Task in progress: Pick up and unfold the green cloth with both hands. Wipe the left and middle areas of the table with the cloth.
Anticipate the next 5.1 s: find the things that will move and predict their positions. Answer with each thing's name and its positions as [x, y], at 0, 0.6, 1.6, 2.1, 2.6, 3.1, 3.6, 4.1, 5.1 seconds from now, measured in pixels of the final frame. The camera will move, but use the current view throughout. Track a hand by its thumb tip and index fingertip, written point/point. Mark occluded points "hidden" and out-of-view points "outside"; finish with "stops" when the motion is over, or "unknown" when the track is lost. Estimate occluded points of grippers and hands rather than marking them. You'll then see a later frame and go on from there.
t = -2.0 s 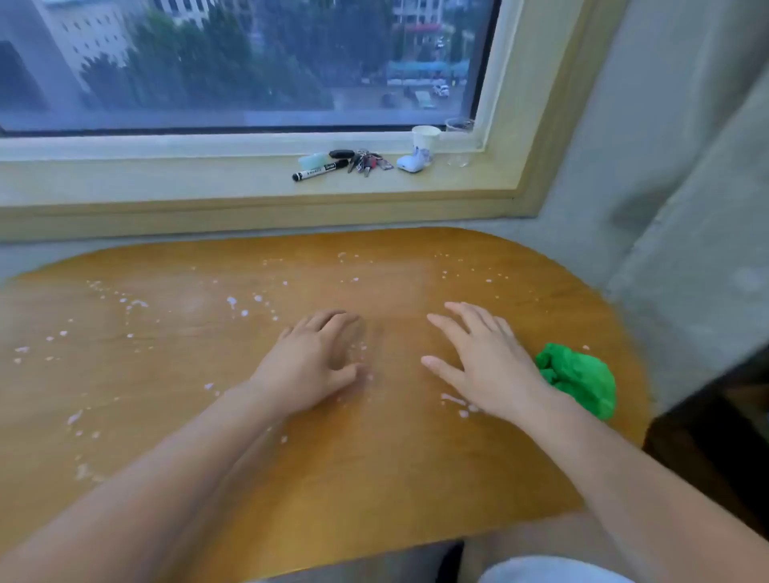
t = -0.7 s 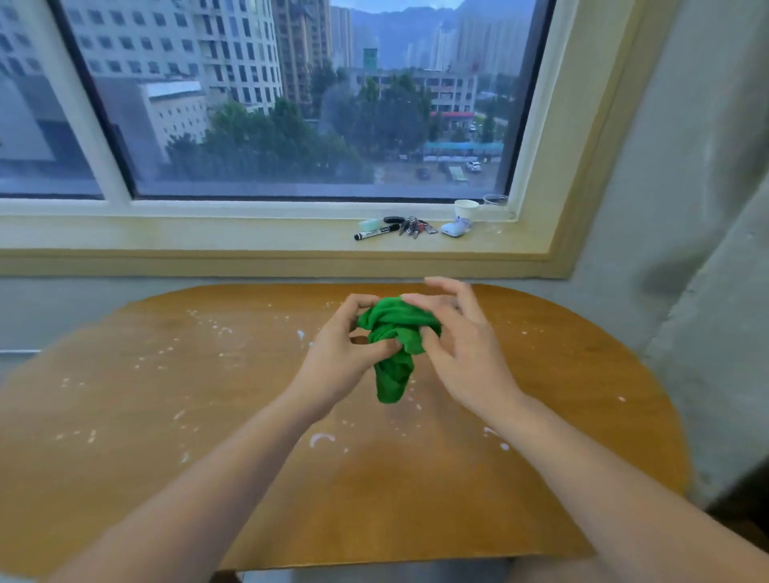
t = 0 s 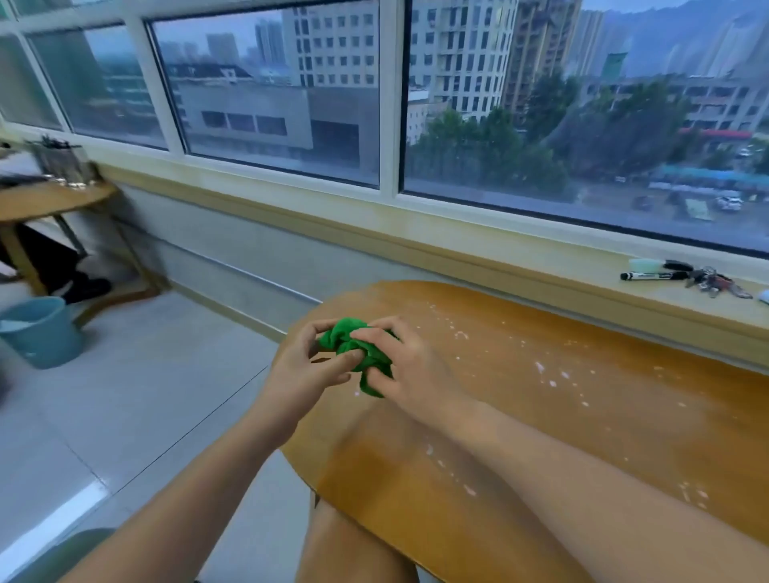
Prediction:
green cloth: [358, 350] [315, 362] [378, 285] [302, 372] [363, 350] [380, 336] [351, 431] [512, 359] [465, 458]
left hand: [360, 354]/[349, 328] [291, 346]/[286, 327] [287, 344]/[282, 331] [280, 342]/[282, 331] [315, 335]/[311, 325] [324, 339]/[316, 328] [324, 344]/[318, 334] [367, 362]/[361, 343] [389, 370]/[382, 354]
right hand: [369, 370]/[356, 335] [319, 356]/[312, 329] [374, 288]/[376, 282] [305, 381]/[293, 368] [368, 356]/[355, 345] [381, 344]/[374, 331] [362, 441]/[340, 424] [512, 363]/[502, 349] [475, 472]/[450, 447]

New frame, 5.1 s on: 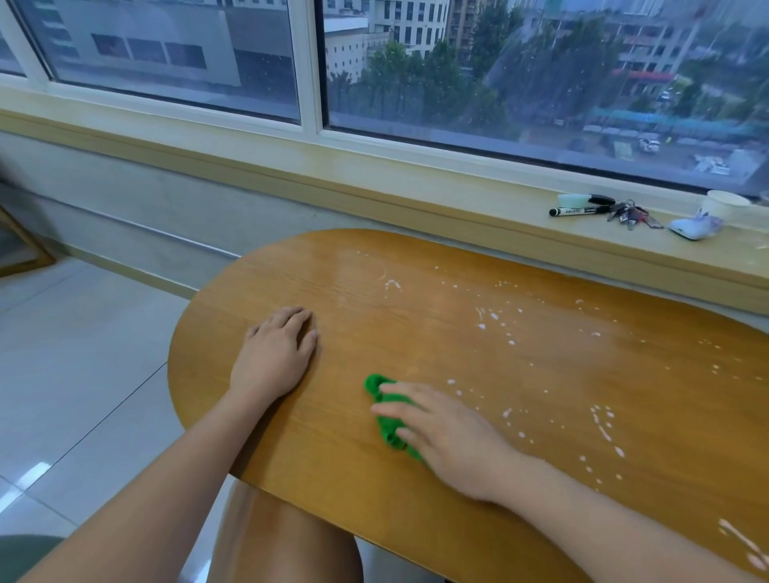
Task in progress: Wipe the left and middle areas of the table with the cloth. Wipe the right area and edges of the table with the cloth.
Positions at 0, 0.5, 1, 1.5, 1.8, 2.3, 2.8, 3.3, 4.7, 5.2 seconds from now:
green cloth: [392, 414] [468, 350] [356, 372] [437, 261] [374, 263] [352, 254] [351, 240] [300, 290] [530, 284] [440, 326]
left hand: [313, 329]/[307, 311] [314, 331]/[307, 313] [315, 329]/[308, 310] [314, 326]/[307, 306] [314, 325]/[308, 307] [314, 325]/[308, 304] [314, 324]/[308, 302] [313, 328]/[308, 312] [416, 324]/[412, 307] [413, 325]/[408, 310]
right hand: [403, 427]/[377, 404] [469, 361]/[456, 339] [364, 381]/[345, 354] [440, 261]/[438, 251] [378, 267]/[377, 255] [361, 261]/[349, 246] [359, 242]/[357, 227] [318, 299]/[298, 285] [532, 290]/[531, 277] [451, 337]/[436, 317]

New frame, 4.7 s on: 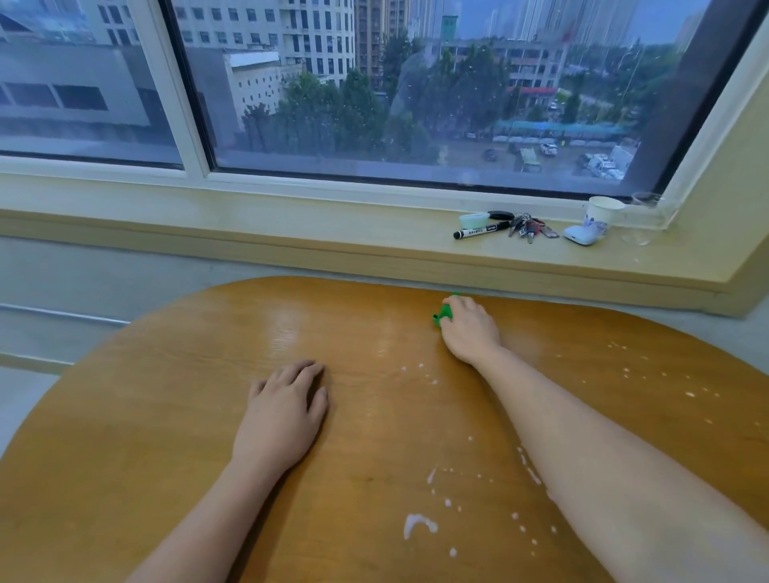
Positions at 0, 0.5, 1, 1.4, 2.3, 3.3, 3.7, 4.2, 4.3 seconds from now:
green cloth: [445, 313] [351, 382] [520, 358] [379, 422] [545, 421] [539, 550] outside [703, 505] [624, 493]
left hand: [322, 385]/[319, 363] [320, 388]/[315, 368] [322, 395]/[318, 373] [322, 400]/[318, 376] [322, 403]/[319, 380] [452, 445]/[446, 408] [564, 460]/[555, 421] [569, 465]/[557, 425] [563, 462]/[556, 427]
right hand: [447, 319]/[445, 305] [364, 393]/[346, 371] [528, 365]/[515, 344] [394, 440]/[374, 409] [558, 435]/[541, 403] outside/[532, 528] outside [719, 529]/[700, 478] [640, 520]/[621, 470]

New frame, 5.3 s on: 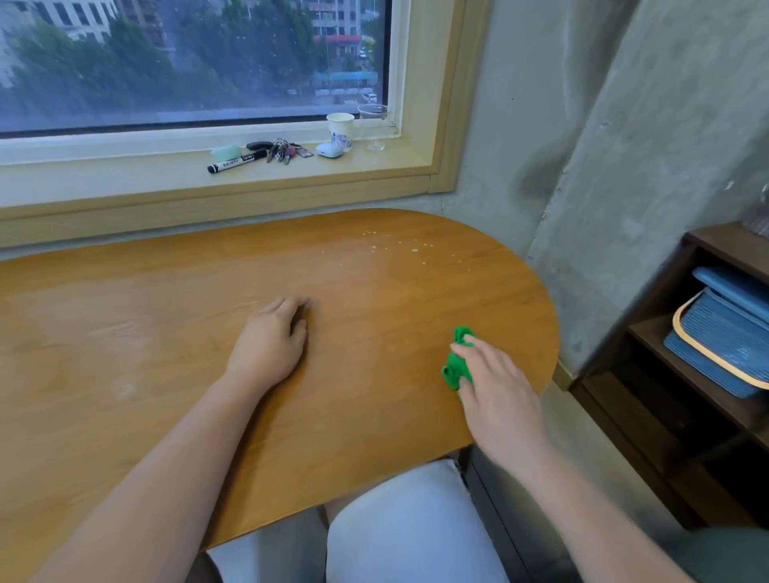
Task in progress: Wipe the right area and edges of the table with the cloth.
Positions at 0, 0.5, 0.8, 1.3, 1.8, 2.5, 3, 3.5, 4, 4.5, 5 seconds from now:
green cloth: [458, 359] [261, 484] [342, 453] [536, 326] [394, 329] [507, 267] [340, 310] [436, 259] [416, 243] [293, 273] [431, 224]
right hand: [465, 379]/[456, 346] [269, 519]/[239, 474] [367, 477]/[333, 442] [543, 342]/[531, 318] [392, 341]/[385, 320] [510, 265]/[508, 258] [347, 316]/[337, 296] [436, 263]/[429, 247] [420, 245]/[420, 231] [299, 277]/[284, 265] [430, 224]/[427, 213]

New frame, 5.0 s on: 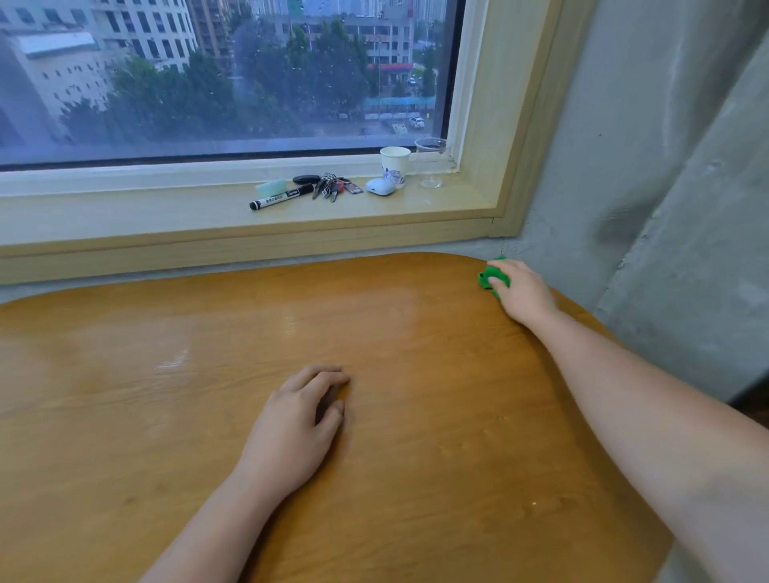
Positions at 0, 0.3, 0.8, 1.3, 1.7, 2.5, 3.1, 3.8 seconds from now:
green cloth: [494, 276] [469, 266] [321, 286] [431, 257] [494, 270] [618, 385] [531, 571] [403, 431]
right hand: [493, 277]/[489, 263] [472, 271]/[478, 252] [336, 289]/[320, 272] [435, 261]/[430, 243] [500, 275]/[496, 256] [624, 404]/[618, 369] outside/[516, 525] [392, 444]/[394, 397]

